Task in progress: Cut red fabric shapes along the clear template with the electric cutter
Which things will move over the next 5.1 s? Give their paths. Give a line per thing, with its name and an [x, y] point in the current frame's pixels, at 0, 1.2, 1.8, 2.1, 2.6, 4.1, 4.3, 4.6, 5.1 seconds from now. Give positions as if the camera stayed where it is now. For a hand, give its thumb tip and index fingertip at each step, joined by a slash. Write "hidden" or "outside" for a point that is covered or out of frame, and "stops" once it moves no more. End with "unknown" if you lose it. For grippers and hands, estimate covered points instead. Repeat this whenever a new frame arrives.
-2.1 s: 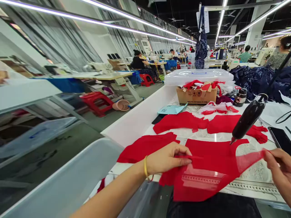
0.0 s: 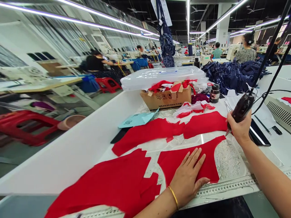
black electric cutter: [243, 107] [243, 109] [243, 110] [242, 109] [247, 111] hidden [247, 139] [226, 149] [186, 156]
left hand: [207, 180]/[207, 154] [223, 169]/[219, 146] [231, 163]/[223, 143] [231, 163]/[224, 143] [218, 138]/[215, 137] [215, 188]/[215, 165] [192, 178]/[202, 161] [163, 185]/[179, 165] [162, 191]/[178, 172]

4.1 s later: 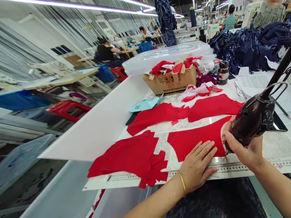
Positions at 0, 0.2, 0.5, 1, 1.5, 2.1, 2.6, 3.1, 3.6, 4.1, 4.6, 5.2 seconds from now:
black electric cutter: hidden [258, 122] [228, 133] [182, 138] [178, 141] [186, 142] [204, 142] [222, 143] [200, 115] [176, 106] [167, 104] [164, 105]
left hand: [217, 168]/[219, 147] [194, 158]/[205, 143] [168, 161]/[181, 146] [169, 165]/[182, 151] [170, 165]/[183, 151] [166, 165]/[181, 156] [166, 165]/[181, 155] [166, 164]/[180, 156] [167, 165]/[181, 156] [168, 166]/[180, 156] [170, 164]/[180, 154] [171, 165]/[180, 153]

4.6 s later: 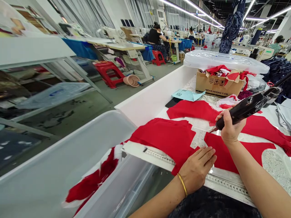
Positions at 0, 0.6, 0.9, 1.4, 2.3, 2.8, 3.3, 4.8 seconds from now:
black electric cutter: [243, 110] [240, 110] [238, 118] [246, 125] [266, 135] [254, 114] [264, 116] outside
left hand: [205, 163]/[217, 157] [205, 164]/[216, 157] [205, 164]/[217, 157] [209, 170]/[218, 164] [211, 172]/[219, 170] [218, 158]/[222, 153] [218, 159]/[222, 153] [256, 184]/[253, 170]
right hand: [224, 109]/[232, 110] [221, 109]/[228, 110] [220, 117]/[225, 115] [225, 123]/[229, 122] [242, 130]/[247, 125] [235, 112]/[241, 113] [245, 114]/[247, 117] [284, 119]/[289, 122]

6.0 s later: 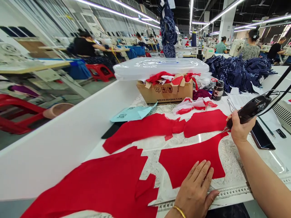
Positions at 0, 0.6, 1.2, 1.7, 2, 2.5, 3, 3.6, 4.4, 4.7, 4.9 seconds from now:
black electric cutter: [249, 110] [250, 109] [246, 124] stops
sheer red fabric piece: [192, 158] [192, 158] [184, 175] [141, 160] [96, 200] [80, 201] stops
red fabric piece: hidden hidden [181, 186] [137, 167] [94, 206] hidden hidden hidden hidden hidden hidden
red fabric piece: [206, 122] [206, 122] [206, 122] [206, 122] [206, 122] [206, 122] [204, 131] [204, 147] [205, 155] [204, 159] [197, 162]
left hand: [218, 191]/[214, 170] [178, 157]/[183, 149] [157, 185]/[154, 190] [85, 169]/[103, 165] [22, 205]/[52, 195] outside/[39, 202] [173, 158]/[178, 155] [167, 171]/[173, 175] [188, 199]/[196, 177] [195, 202]/[197, 178] [174, 178]/[182, 164]
right hand: [231, 110]/[242, 111] [231, 111]/[242, 112] [200, 144]/[194, 144] [179, 148]/[183, 148] [135, 207]/[139, 214] [195, 150]/[193, 145] [199, 147]/[196, 147] [197, 156]/[195, 157] [253, 168]/[250, 160] [229, 166]/[226, 159] [204, 157]/[200, 157]

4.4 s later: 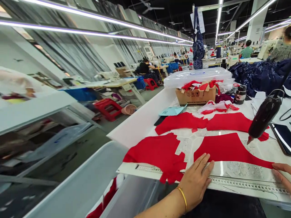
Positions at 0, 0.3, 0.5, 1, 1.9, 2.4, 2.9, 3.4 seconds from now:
red fabric piece: [223, 148] [221, 149] [215, 148] [218, 150] stops
sheer red fabric piece: [181, 122] [181, 122] [181, 122] [179, 122] [179, 130] [179, 131] [194, 131] [213, 140]
left hand: [207, 178]/[215, 163] [212, 183]/[215, 164] [197, 159]/[203, 150] [187, 154]/[194, 149] [180, 139]/[179, 139] [177, 142]/[177, 141] [182, 135]/[183, 135] [188, 139]/[192, 141]
right hand: [274, 170]/[272, 165] [246, 161]/[243, 156] [222, 148]/[219, 148] [192, 132]/[195, 130] [210, 141]/[209, 143] unknown

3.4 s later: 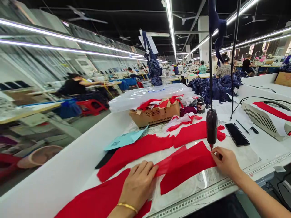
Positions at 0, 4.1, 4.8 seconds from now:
black electric cutter: [212, 126] [208, 122] [237, 127]
sheer red fabric piece: [180, 159] [189, 162] [189, 162]
left hand: [152, 169]/[158, 169] [197, 186]/[198, 167] [240, 198]/[231, 167]
right hand: [213, 152]/[211, 155] [199, 134]/[201, 123] [224, 131]/[230, 128]

